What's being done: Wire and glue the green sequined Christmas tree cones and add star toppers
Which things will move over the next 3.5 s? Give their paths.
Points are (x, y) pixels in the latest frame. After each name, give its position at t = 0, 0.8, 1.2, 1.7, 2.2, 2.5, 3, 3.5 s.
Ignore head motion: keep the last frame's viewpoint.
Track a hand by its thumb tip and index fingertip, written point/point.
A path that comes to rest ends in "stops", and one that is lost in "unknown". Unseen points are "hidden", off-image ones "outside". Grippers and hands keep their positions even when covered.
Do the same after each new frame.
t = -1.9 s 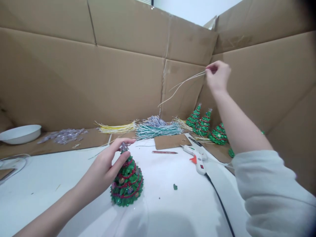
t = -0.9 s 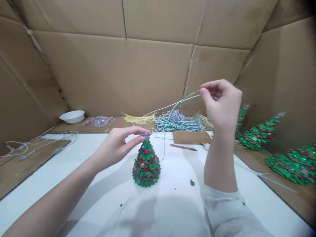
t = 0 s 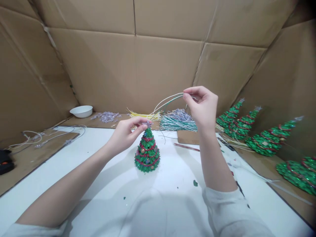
bunch of thin white wires: (167, 99) (139, 113) (132, 117) (133, 121) (134, 122) (138, 125) (138, 122) (140, 113)
left hand: (148, 126)/(150, 124) (126, 116)/(127, 121) (111, 120)/(112, 123) (111, 125)/(111, 127) (112, 119)/(115, 121) (115, 122)/(118, 125) (118, 134)/(123, 134) (115, 121)/(119, 124)
right hand: (185, 95)/(183, 93) (154, 112)/(153, 111) (153, 116)/(153, 114) (152, 125)/(152, 123) (152, 132)/(150, 131) (154, 131)/(153, 129) (154, 122)/(155, 122) (159, 114)/(161, 114)

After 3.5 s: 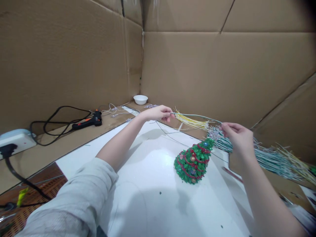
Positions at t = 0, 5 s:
bunch of thin white wires: (197, 116) (273, 124)
right hand: (221, 125)/(221, 125) (282, 126)/(271, 129)

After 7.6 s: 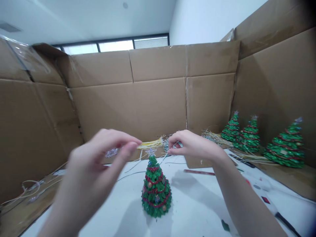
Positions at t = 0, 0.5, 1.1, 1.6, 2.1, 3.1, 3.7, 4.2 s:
bunch of thin white wires: (164, 157) (160, 151) (157, 147) (155, 152) (155, 153) (156, 155) (156, 153) (156, 151)
left hand: (135, 149)/(135, 144) (151, 159)/(152, 160) (148, 153)/(147, 161) (150, 150)/(149, 161) (149, 151)/(148, 163) (153, 157)/(153, 162) (152, 155)/(152, 158) (153, 156)/(153, 156)
right hand: (169, 152)/(173, 155) (168, 147)/(172, 152) (164, 147)/(166, 153) (161, 154)/(163, 160) (162, 154)/(160, 159) (160, 156)/(159, 160) (158, 156)/(159, 158) (160, 152)/(160, 155)

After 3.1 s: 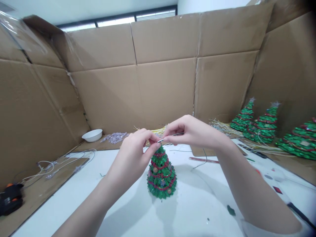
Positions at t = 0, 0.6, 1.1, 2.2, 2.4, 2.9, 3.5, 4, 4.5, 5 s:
bunch of thin white wires: (162, 140) (163, 138) (163, 136) (162, 136) (161, 135) (161, 136) (168, 144) (167, 146) stops
left hand: (159, 142)/(160, 147) (158, 140)/(158, 143) (160, 141)/(159, 141) (160, 137)/(159, 141) (159, 137)/(158, 141) (159, 136)/(158, 141) (157, 160)/(147, 148) (166, 178)/(157, 158) stops
right hand: (167, 141)/(166, 145) (164, 141)/(165, 143) (167, 137)/(167, 140) (164, 137)/(165, 141) (164, 136)/(164, 139) (164, 136)/(163, 139) (172, 141)/(174, 145) (170, 148)/(169, 151) (168, 146)/(170, 150) (168, 149)/(170, 153)

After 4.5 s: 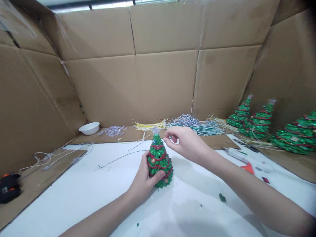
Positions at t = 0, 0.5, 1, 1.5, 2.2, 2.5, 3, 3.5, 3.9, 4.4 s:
green sequined Christmas tree cone: (159, 162) (160, 162) (159, 162) (159, 163) (159, 162) (159, 161) (159, 161) (160, 161) (162, 167) (161, 170)
bunch of thin white wires: (163, 139) (164, 140) (161, 140) (164, 140) (163, 140) (165, 137) (168, 133) (170, 130) (174, 134) (169, 138)
left hand: (163, 169)/(154, 152) (163, 169)/(155, 152) (163, 170)/(154, 152) (162, 169)/(155, 152) (163, 169)/(155, 152) (162, 170)/(155, 152) (168, 177)/(156, 149) (164, 174)/(162, 148) (162, 172)/(167, 157) (156, 153)/(165, 157)
right hand: (166, 139)/(168, 143) (166, 142)/(168, 146) (163, 141)/(166, 145) (168, 143)/(167, 145) (166, 140)/(167, 142) (166, 140)/(168, 144) (170, 140)/(166, 145) (171, 132)/(171, 131) (176, 134)/(173, 136) (170, 138)/(170, 139)

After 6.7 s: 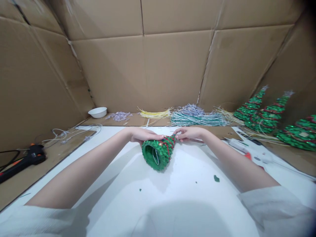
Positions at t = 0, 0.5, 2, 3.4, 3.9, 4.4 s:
green sequined Christmas tree cone: (160, 151) (161, 152) (156, 147) (158, 142) stops
bunch of thin white wires: (156, 157) (156, 157) (150, 154) (159, 173) (156, 170) (155, 167)
left hand: (166, 138)/(165, 146) (151, 150)/(143, 163) (149, 162)/(151, 167) (158, 153)/(168, 156) (156, 152)/(164, 152) (156, 152)/(166, 148)
right hand: (175, 138)/(173, 138) (175, 139)/(173, 138) (174, 138)/(177, 134) (177, 135)/(177, 136) (178, 133)/(175, 133) (176, 134)/(179, 133)

